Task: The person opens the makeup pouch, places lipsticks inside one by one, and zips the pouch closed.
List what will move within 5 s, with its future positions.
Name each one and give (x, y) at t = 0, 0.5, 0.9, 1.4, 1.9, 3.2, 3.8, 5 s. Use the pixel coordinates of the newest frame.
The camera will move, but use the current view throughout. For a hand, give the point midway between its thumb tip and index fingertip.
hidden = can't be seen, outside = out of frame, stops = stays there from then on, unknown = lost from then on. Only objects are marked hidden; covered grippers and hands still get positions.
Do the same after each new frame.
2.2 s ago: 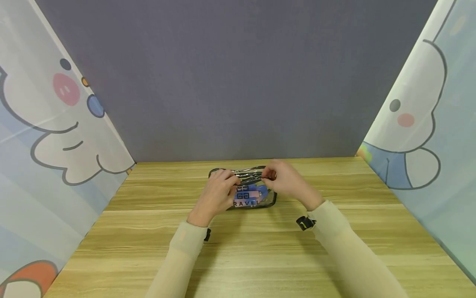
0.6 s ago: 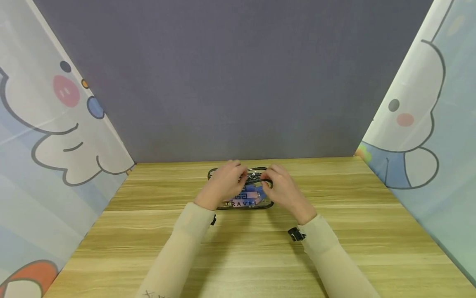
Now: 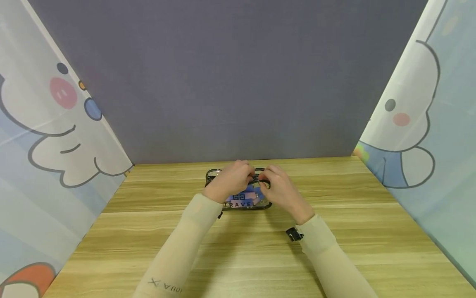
left hand: (252, 182) (252, 183) (248, 181) (250, 179) (247, 180) (235, 177) (233, 178) (226, 179)

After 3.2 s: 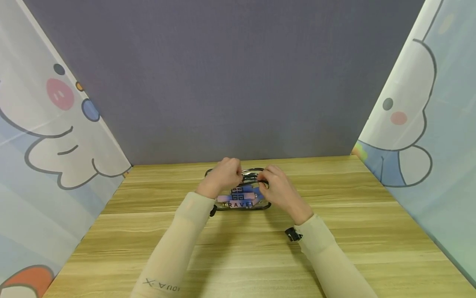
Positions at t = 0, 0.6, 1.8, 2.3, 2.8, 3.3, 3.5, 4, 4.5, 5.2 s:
left hand: (233, 177) (231, 178) (224, 179) (223, 178) (220, 178) (216, 179) (215, 179) (214, 179) (211, 177) (206, 178)

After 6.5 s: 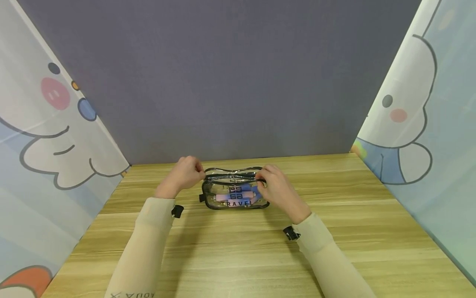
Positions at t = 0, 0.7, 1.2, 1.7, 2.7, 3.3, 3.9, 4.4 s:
left hand: (200, 177) (196, 180) (195, 182) (196, 184) (196, 188) (197, 190) (197, 191) (202, 191)

